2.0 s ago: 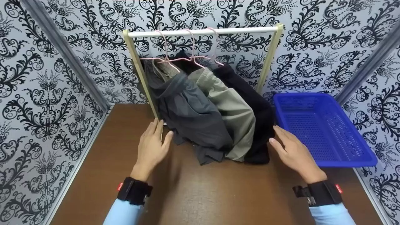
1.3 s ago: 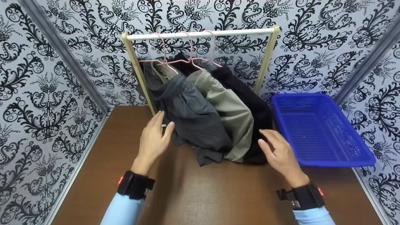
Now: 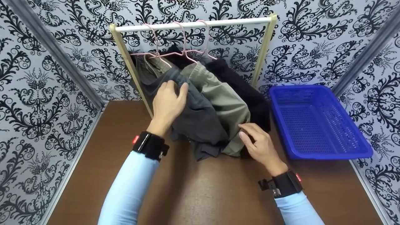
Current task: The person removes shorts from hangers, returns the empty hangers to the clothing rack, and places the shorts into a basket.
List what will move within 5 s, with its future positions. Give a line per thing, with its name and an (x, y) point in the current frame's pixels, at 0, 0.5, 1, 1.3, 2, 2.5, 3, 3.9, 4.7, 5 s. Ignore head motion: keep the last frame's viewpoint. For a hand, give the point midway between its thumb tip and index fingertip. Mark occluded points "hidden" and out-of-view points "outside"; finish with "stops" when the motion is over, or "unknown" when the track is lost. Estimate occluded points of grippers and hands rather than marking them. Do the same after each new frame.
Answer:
dark gray shorts: (188, 114) (190, 114) (190, 114) (189, 115) (187, 114) (187, 112) (188, 113) (195, 119) (177, 112) (179, 115)
pink wire hanger: (159, 62) (159, 62) (159, 62) (158, 62) (157, 61) (156, 60) (158, 57) (168, 66) (176, 78) (181, 84)
left hand: (182, 89) (185, 82) (185, 86) (182, 86) (182, 87) (183, 86) (186, 86) (198, 96) (206, 110) (210, 115)
right hand: (241, 131) (237, 132) (232, 134) (232, 135) (228, 133) (226, 129) (226, 127) (232, 130) (229, 129) (228, 130)

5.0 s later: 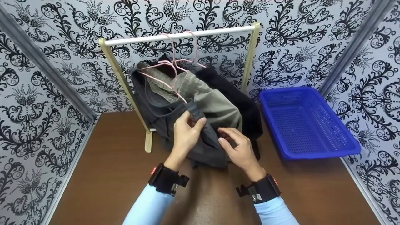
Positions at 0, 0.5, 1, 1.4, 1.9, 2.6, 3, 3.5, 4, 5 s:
dark gray shorts: (171, 124) (176, 128) (179, 132) (209, 142) (206, 141) (209, 143) (212, 145) (213, 146) (213, 147) (210, 149)
pink wire hanger: (172, 93) (177, 100) (182, 104) (190, 109) (200, 112) (201, 118) (205, 120) (208, 121) (209, 122) (212, 124)
left hand: (202, 122) (208, 127) (213, 129) (212, 132) (182, 120) (158, 106) (159, 108) (163, 115) (163, 119) (164, 121)
right hand: (221, 136) (218, 138) (220, 139) (231, 140) (242, 140) (249, 140) (255, 140) (258, 139) (258, 139) (242, 131)

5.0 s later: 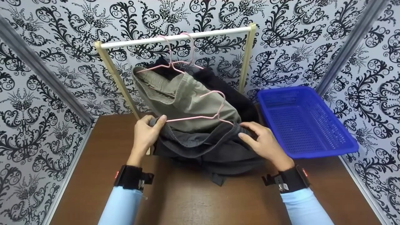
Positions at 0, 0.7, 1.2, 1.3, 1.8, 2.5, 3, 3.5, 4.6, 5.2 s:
pink wire hanger: (211, 126) (216, 130) (217, 130) (217, 130) (217, 131) stops
left hand: (162, 124) (165, 126) (162, 122) (162, 121) (159, 118) (156, 117) (156, 115) (153, 119) (153, 121) (155, 124)

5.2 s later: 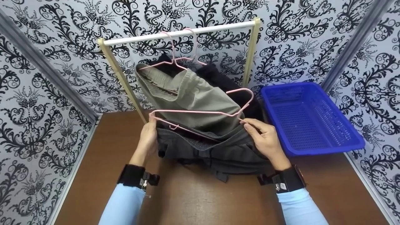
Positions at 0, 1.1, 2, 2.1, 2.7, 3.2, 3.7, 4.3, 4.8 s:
dark gray shorts: (212, 153) (215, 154) (217, 158) (217, 158) (219, 159) (222, 158) stops
pink wire hanger: (224, 126) (223, 126) (224, 128) (224, 128) (223, 132) (224, 132) (224, 133) (223, 134) (221, 134)
left hand: (158, 121) (170, 126) (168, 117) (174, 116) (213, 122) (222, 123) (223, 123) (222, 125) (218, 126)
right hand: (245, 125) (244, 125) (244, 128) (243, 128) (240, 130) (240, 128) (241, 126) (246, 130) (249, 133)

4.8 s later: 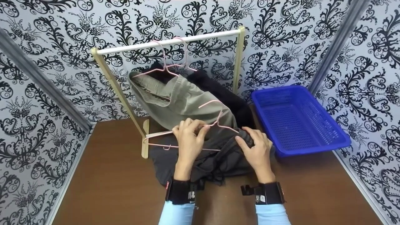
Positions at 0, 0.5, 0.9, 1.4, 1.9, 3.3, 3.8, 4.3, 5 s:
pink wire hanger: (212, 136) (210, 138) (207, 139) (202, 139) (199, 138) (192, 133) (189, 132) (186, 130) (189, 127)
left hand: (209, 129) (207, 131) (204, 131) (199, 131) (196, 128) (186, 123) (183, 121) stops
right hand: (240, 135) (243, 138) (246, 138) (249, 138) (251, 137) (257, 138) (259, 138) (260, 139) (260, 142)

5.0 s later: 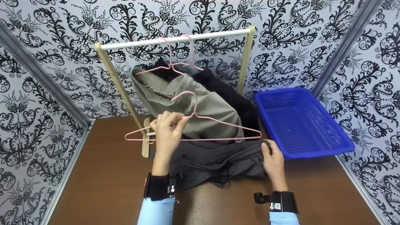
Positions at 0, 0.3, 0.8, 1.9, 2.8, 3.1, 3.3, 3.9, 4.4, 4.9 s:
pink wire hanger: (194, 128) (195, 129) (198, 131) (203, 133) (202, 130) (199, 125) (198, 119) (189, 105) (180, 95) (173, 91)
left hand: (188, 120) (190, 121) (194, 123) (199, 124) (194, 120) (185, 116) (179, 115) (167, 118) (162, 120) (162, 121)
right hand: (264, 144) (263, 146) (264, 149) (261, 144) (261, 145) (259, 141) (258, 138) (249, 130) (241, 122) (231, 116)

